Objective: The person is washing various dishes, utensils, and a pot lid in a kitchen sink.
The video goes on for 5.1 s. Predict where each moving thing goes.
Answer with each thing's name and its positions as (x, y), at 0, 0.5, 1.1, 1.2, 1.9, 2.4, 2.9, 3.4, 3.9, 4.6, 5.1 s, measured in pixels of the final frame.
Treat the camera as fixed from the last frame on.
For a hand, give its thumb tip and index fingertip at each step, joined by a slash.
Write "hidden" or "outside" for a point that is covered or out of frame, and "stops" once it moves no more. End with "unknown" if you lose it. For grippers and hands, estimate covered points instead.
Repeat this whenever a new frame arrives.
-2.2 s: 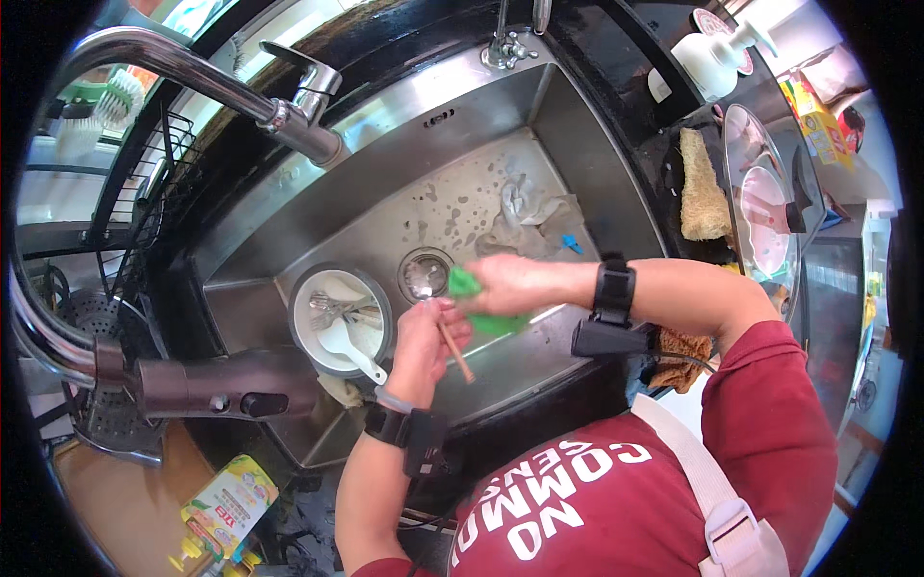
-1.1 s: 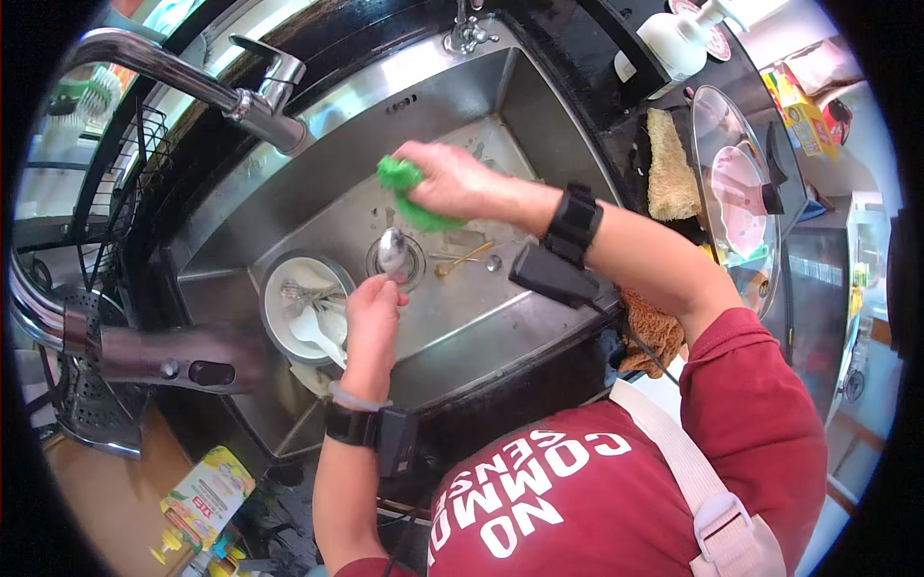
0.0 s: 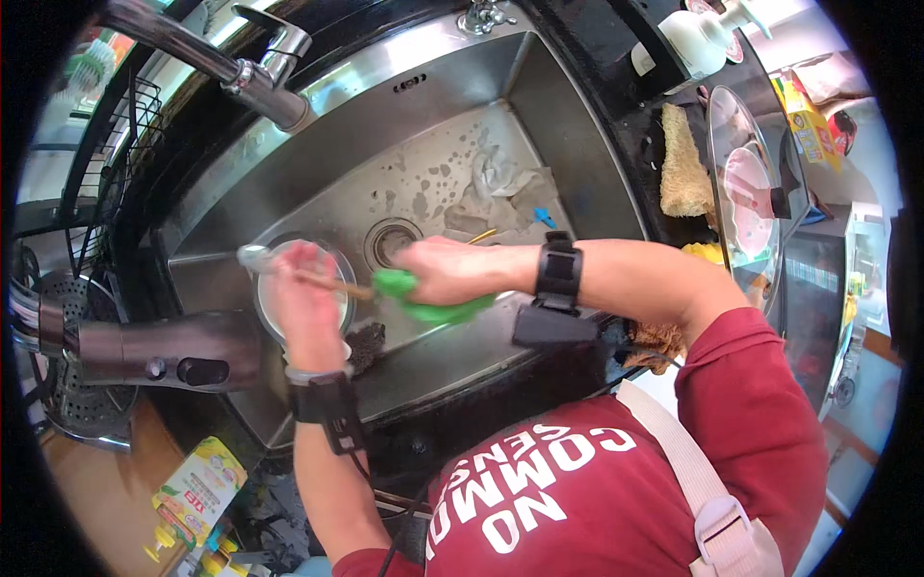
green dishcloth: (426, 300) (487, 237) (440, 283) (445, 282) (443, 286) (407, 269) (413, 232) (423, 265) (409, 253) (417, 304) (455, 319)
wooden-handled spoon: (303, 274) (302, 311) stops
small gold spoon: (479, 237) (451, 257) (398, 266) (383, 268) (372, 261) (375, 266) (380, 272) (388, 284) (378, 281) (376, 344) (376, 390)
left hand: (275, 260)/(283, 251) (289, 300)/(286, 299) (393, 272)/(395, 276) (376, 269)/(381, 273) (368, 255)/(374, 255) (390, 268)/(401, 276) (367, 289)/(385, 283) (391, 291)/(402, 298) (394, 287)/(400, 287) (373, 282)/(386, 295) (373, 352)/(359, 352)
right hand: (416, 287)/(422, 280) (478, 245)/(478, 244) (422, 288)/(419, 273) (423, 292)/(423, 276) (407, 283)/(415, 275) (390, 259)/(387, 243) (408, 230)/(406, 212) (403, 248)/(397, 241) (390, 222)/(389, 243) (429, 302)/(418, 288) (441, 335)/(440, 314)

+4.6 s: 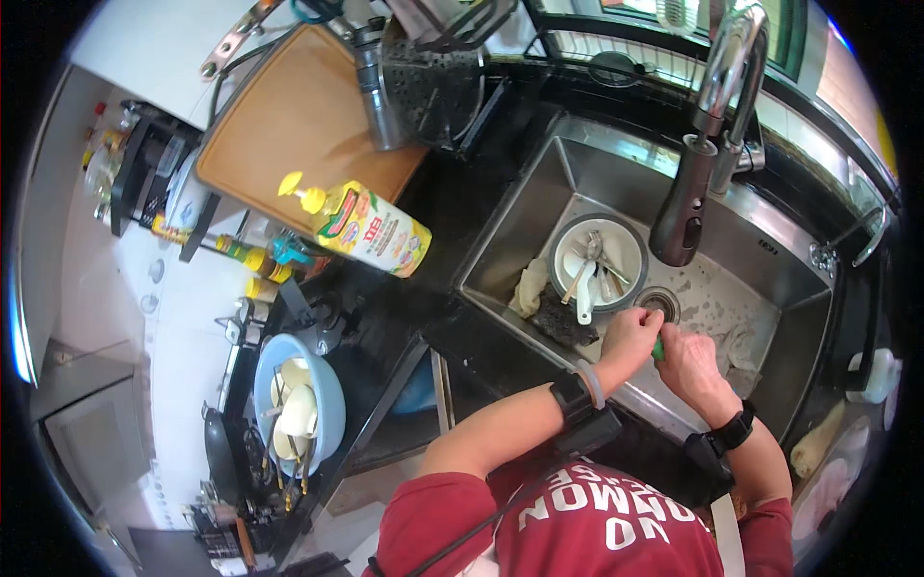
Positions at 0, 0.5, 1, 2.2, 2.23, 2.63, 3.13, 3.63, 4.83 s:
green dishcloth: (658, 349) (671, 379) (697, 383) (701, 347) (699, 345) (689, 350) (670, 350) (671, 358) (694, 376)
small gold spoon: (646, 330) (633, 343) (469, 312) hidden hidden hidden hidden hidden (532, 326)
long thin silver spoon: hidden hidden (653, 374) hidden hidden hidden hidden hidden (675, 358)
left hand: (659, 310)/(647, 324) (618, 338)/(612, 328) (445, 326)/(448, 317) (271, 290)/(272, 295) (272, 290)/(273, 296) (278, 289)/(280, 296) (277, 290)/(280, 297) (261, 293)/(265, 299) (542, 326)/(545, 328)
right hand: (664, 356)/(670, 342) (657, 376)/(666, 367) (681, 374)/(684, 369) (691, 326)/(694, 330) (689, 325)/(692, 330) (679, 327)/(684, 331) (664, 329)/(669, 334) (664, 335)/(667, 338) (697, 379)/(699, 377)

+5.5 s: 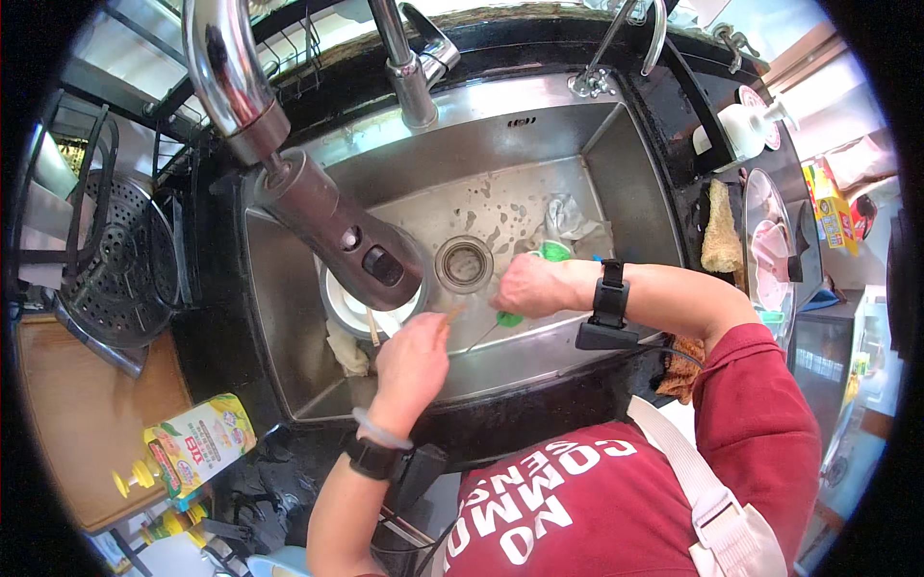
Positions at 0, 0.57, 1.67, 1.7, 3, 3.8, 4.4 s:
green dishcloth: (528, 283) (484, 284) (451, 276) (450, 275) (438, 337) (447, 347) (461, 311)
small gold spoon: (449, 317) hidden hidden hidden hidden (346, 314) (364, 319)
long thin silver spoon: (482, 336) (457, 298) (440, 304) (439, 304) hidden (315, 298) (390, 320)
left hand: (449, 331)/(441, 326) (451, 312)/(463, 317) (442, 316)/(455, 322) (440, 314)/(453, 320) (367, 282)/(391, 287) (338, 290)/(358, 295) (367, 297)/(386, 286)
right hand: (519, 304)/(517, 299) (469, 253)/(468, 251) (457, 272)/(451, 263) (456, 267)/(452, 258) (431, 325)/(401, 315) (436, 339)/(411, 335) (455, 302)/(431, 280)

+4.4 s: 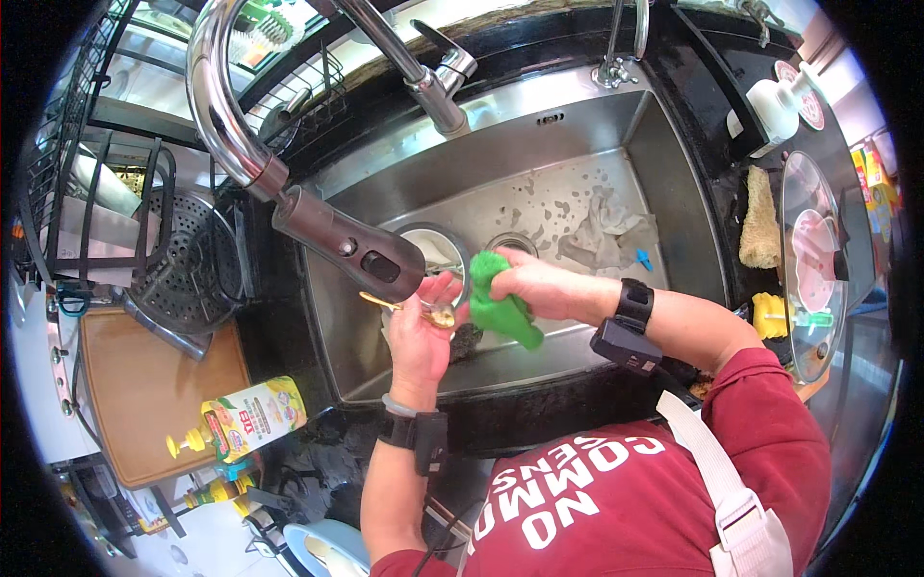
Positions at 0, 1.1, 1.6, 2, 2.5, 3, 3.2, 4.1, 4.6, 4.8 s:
green dishcloth: (500, 303) (536, 290) (539, 294) (525, 332) (496, 305) (505, 317) (480, 295) (500, 257) (497, 252) (525, 259)
small gold spoon: (409, 309) hidden (421, 336) (431, 333) (459, 291) (458, 296) (460, 292) (444, 300) stops
long thin silver spoon: (433, 310) (476, 294) (466, 299) (455, 309) hidden hidden hidden (467, 318) stops
left hand: (411, 289)/(430, 279) (457, 309)/(458, 302) (415, 298)/(434, 297) (427, 294)/(430, 290) (481, 305)/(483, 304) (479, 304)/(481, 304) (480, 305)/(481, 305) (466, 304)/(466, 303) (464, 297)/(466, 297) (466, 297)/(469, 296)
right hand: (492, 294)/(473, 273) (506, 279)/(503, 271) (508, 288)/(513, 285) (500, 332)/(501, 324) (478, 294)/(467, 275) (475, 296)/(473, 286) (484, 294)/(481, 282) (491, 266)/(489, 250) (496, 259)/(493, 247) (507, 247)/(499, 237)

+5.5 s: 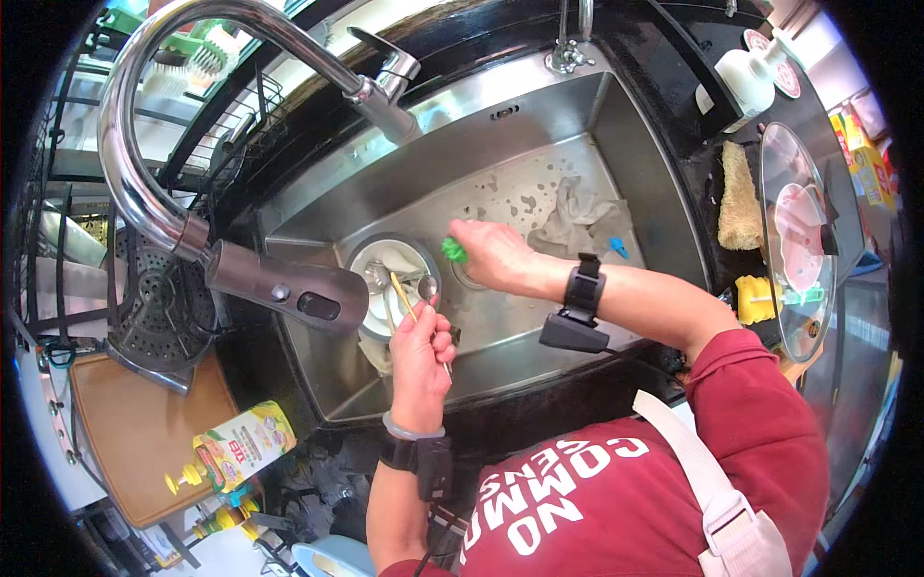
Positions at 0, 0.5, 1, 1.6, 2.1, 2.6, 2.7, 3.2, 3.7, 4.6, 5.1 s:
green dishcloth: (455, 251) (464, 299) (513, 272) (567, 265) stops
wooden-handled spoon: (385, 301) (385, 301) (385, 301) (385, 301) (385, 301) (385, 301) (385, 301) (385, 301) (412, 330) (472, 309) (465, 306)
small gold spoon: (409, 307) (435, 296) (432, 300) (417, 300) (420, 312) (402, 309) (399, 308) (430, 272) (450, 255) (495, 215) (470, 278)
long thin silver spoon: (436, 325) (439, 313) (442, 301) (438, 317) (435, 311) hidden hidden hidden hidden (503, 231) (441, 268)
white bowl with grey rim: (391, 286) (391, 286) (391, 286) (391, 286) (391, 286) (391, 286) (391, 286) (392, 291) (416, 292) (476, 287) (452, 294)
white plastic rice paddle: (388, 310) (388, 310) (388, 310) (388, 310) (388, 310) (388, 310) (388, 310) (388, 310) (426, 330) (494, 312) (490, 303)
bunch of metal forks and spoons: (397, 276) (397, 276) (397, 276) hidden hidden hidden hidden hidden hidden (476, 279) (440, 292)
left hand: (429, 303)/(433, 300) (446, 298)/(445, 293) (446, 311)/(444, 302) (414, 295)/(422, 291) (416, 290)/(416, 277) (405, 289)/(398, 277) (408, 296)/(404, 285) (411, 333)/(419, 330) (424, 346)/(434, 344) (431, 314)/(440, 304) (418, 342)/(419, 317)
right hand: (463, 254)/(459, 239) (439, 282)/(429, 259) (488, 247)/(493, 246) (445, 119)/(407, 91) (431, 61)/(406, 39) (421, 309)/(435, 331) (415, 318)/(434, 336) (444, 275)/(448, 265) (455, 272)/(471, 263) (525, 252)/(541, 254) (476, 268)/(463, 244)

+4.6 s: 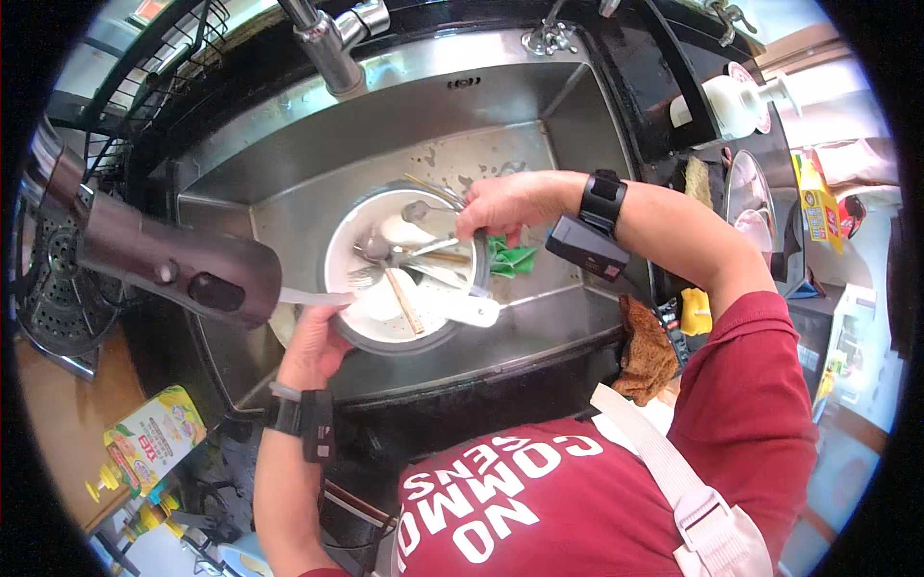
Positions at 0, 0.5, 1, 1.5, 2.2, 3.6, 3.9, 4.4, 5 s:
wooden-handled spoon: (400, 294) (391, 290) hidden hidden (398, 348) (281, 310) (296, 317) (320, 327) (352, 339)
small gold spoon: (433, 190) (402, 259) hidden hidden hidden hidden hidden hidden hidden
long thin silver spoon: (440, 209) (370, 244) hidden hidden hidden hidden hidden hidden hidden
white bowl with grey rim: (403, 268) (376, 274) (406, 278) (389, 270) (412, 302) (305, 290) (334, 258) (379, 278) (388, 274)
white plastic rice paddle: (429, 300) (421, 286) (394, 334) (356, 335) (397, 360) (248, 398) (285, 348) (346, 314) (337, 301)
bunch of metal forks and spoons: (404, 260) (364, 271) (367, 282) (347, 270) (410, 287) (296, 283) (320, 243) (392, 283) (390, 261)
left hand: (351, 295)/(360, 284) (335, 327)/(338, 297) (384, 335)/(355, 300) (380, 320)/(357, 296) (394, 335)/(376, 293) (334, 334)/(296, 322) (356, 310)/(311, 291) (387, 319)/(353, 293) (391, 326)/(357, 296)
right hand: (462, 235)/(479, 239) (411, 248)/(398, 219) (428, 309)/(372, 262) (401, 308)/(366, 259) (372, 283)/(371, 262) (344, 271)/(338, 271) (379, 263)/(361, 252) (423, 265)/(415, 233) (415, 256)/(390, 235)

